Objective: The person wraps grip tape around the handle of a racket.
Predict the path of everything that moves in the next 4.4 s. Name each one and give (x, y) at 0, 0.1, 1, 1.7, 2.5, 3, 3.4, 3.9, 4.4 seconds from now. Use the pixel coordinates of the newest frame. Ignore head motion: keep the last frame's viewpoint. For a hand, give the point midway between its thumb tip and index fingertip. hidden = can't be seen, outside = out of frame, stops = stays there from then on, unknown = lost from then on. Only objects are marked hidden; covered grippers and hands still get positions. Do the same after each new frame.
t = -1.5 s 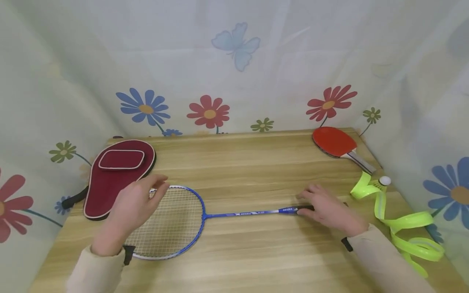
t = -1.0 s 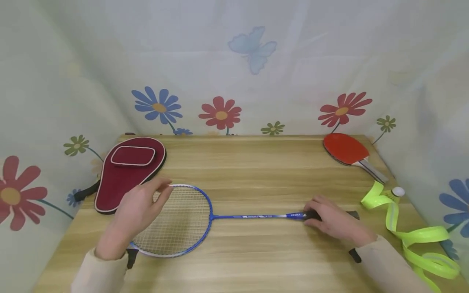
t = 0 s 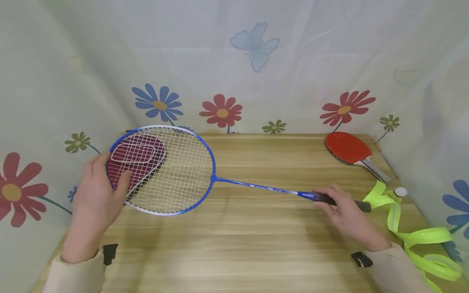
blue badminton racket: (237, 183) (237, 177) (244, 85) (281, 79) (279, 88) (286, 85) (286, 85) (276, 83) (286, 84)
neon yellow grip tape: (412, 237) (412, 237) (412, 237) (412, 237) (412, 237) (412, 237) (412, 237) (436, 231) (431, 230)
left hand: (117, 162) (110, 156) (204, 139) (262, 156) (271, 162) stops
right hand: (308, 197) (308, 195) (276, 172) (263, 163) (263, 169) (346, 161) (367, 182) (350, 195) (345, 191)

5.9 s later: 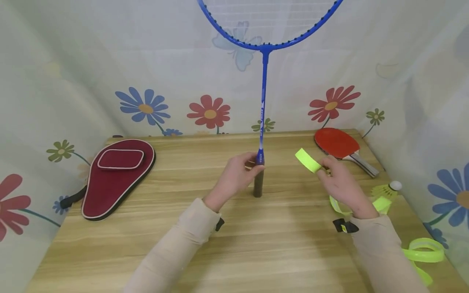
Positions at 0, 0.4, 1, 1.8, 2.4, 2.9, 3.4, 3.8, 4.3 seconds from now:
blue badminton racket: (265, 80) (256, 76) (233, 38) (256, 41) (256, 43) (258, 47) (264, 48) (277, 50) (278, 49)
neon yellow grip tape: (381, 206) (340, 220) (286, 202) (277, 189) (260, 195) (272, 192) (261, 184) (255, 184) (254, 188)
left hand: (259, 162) (258, 162) (241, 141) (248, 148) (246, 144) (242, 144) (241, 149) (244, 153) (251, 152)
right hand: (311, 170) (301, 162) (272, 152) (260, 151) (257, 148) (258, 146) (255, 146) (249, 147) (248, 152)

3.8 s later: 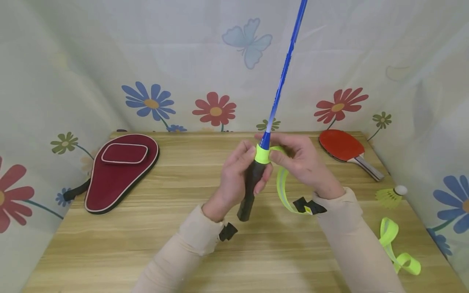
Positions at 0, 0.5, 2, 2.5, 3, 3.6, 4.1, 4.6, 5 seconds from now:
blue badminton racket: (291, 49) (292, 47) (277, 43) (279, 42) (283, 43) (280, 45) (279, 47) (280, 47) (273, 47)
left hand: (252, 152) (260, 151) (259, 142) (261, 150) (257, 149) (258, 150) (258, 155) (266, 159) (260, 158)
right hand: (257, 146) (257, 151) (269, 139) (263, 144) (263, 148) (264, 148) (263, 151) stops

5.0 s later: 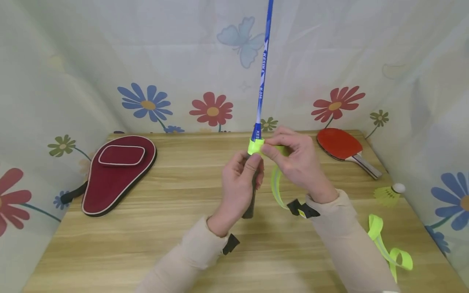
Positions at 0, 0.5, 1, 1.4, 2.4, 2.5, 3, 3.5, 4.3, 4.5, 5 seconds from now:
blue badminton racket: (266, 46) (259, 47) (260, 47) (261, 48) (278, 51) (276, 49) (297, 49) (291, 46) (276, 47) stops
neon yellow grip tape: (276, 181) (275, 180) (279, 182) (284, 188) (286, 190) (287, 189) (294, 186) (291, 181) (285, 176) (285, 176) (278, 176)
left hand: (255, 157) (254, 159) (252, 161) (253, 153) (251, 157) (262, 158) (259, 159) (260, 159) (253, 162) (253, 163) (251, 165)

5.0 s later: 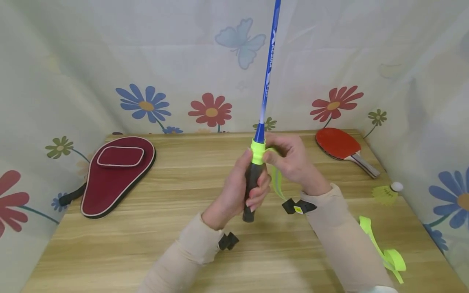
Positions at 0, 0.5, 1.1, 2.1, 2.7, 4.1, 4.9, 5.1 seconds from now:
blue badminton racket: (272, 46) (276, 45) (265, 44) (255, 45) (269, 45) (270, 44) (253, 43) (253, 43)
neon yellow grip tape: (276, 177) (286, 181) (286, 180) (283, 177) (283, 179) (289, 182) stops
left hand: (250, 166) (258, 158) (253, 159) (250, 161) (253, 165) (256, 154) (244, 151) (244, 151)

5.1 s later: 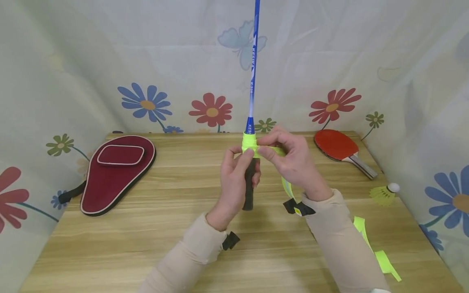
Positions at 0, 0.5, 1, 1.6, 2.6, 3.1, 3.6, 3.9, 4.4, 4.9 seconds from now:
blue badminton racket: (255, 44) (250, 45) (249, 46) (248, 47) (241, 49) (243, 50) (257, 48) (258, 47) (277, 46) (277, 46)
left hand: (245, 149) (245, 151) (248, 153) (251, 151) (259, 163) (254, 163) (249, 158) (267, 164) (252, 152) (251, 153)
right hand: (252, 148) (250, 149) (251, 151) (252, 153) (253, 156) (253, 158) (250, 155) (252, 154) (257, 147) (256, 147)

